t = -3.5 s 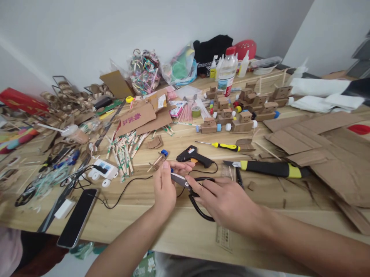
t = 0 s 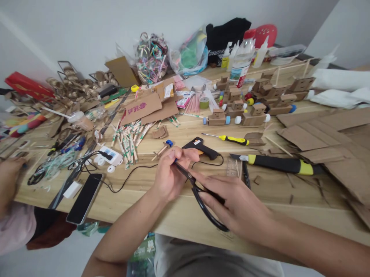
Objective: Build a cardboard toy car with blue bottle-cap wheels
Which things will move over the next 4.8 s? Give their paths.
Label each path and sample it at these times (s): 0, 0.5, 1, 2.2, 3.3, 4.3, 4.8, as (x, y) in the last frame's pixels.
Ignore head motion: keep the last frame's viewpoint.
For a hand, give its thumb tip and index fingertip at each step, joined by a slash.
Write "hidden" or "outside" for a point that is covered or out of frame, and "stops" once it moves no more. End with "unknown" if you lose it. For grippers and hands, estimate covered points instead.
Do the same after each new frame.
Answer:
blue bottle cap: (175, 162) (176, 160) (175, 159) (173, 178) (167, 169) stops
black-handled scissors: (199, 189) (198, 181) (202, 183) (195, 191) (198, 193) stops
left hand: (177, 142)/(172, 159) (178, 144)/(175, 158) (176, 144)/(174, 157) (183, 180)/(198, 153) (175, 161)/(186, 172) stops
right hand: (196, 188)/(181, 179) (200, 186)/(185, 171) (194, 182)/(186, 193) (205, 192)/(192, 175) (201, 197)/(179, 177) (196, 200)/(186, 198) (196, 201)/(193, 208)

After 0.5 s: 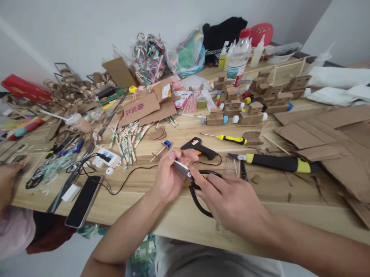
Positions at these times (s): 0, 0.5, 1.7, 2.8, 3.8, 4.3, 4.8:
blue bottle cap: (174, 161) (172, 160) (170, 180) (164, 170) (163, 170) (163, 170) (166, 171)
black-handled scissors: (196, 182) (200, 184) (193, 192) (196, 194) (196, 193) (198, 194) (193, 188)
left hand: (175, 145)/(173, 159) (174, 145)/(171, 158) (180, 182)/(194, 154) (171, 163)/(183, 173) (169, 162)/(184, 172) (170, 163)/(184, 172) (173, 165)/(186, 173)
right hand: (198, 187)/(183, 172) (192, 183)/(184, 194) (203, 193)/(189, 176) (199, 198)/(177, 178) (193, 201)/(184, 199) (194, 202)/(192, 209) (200, 189)/(178, 171)

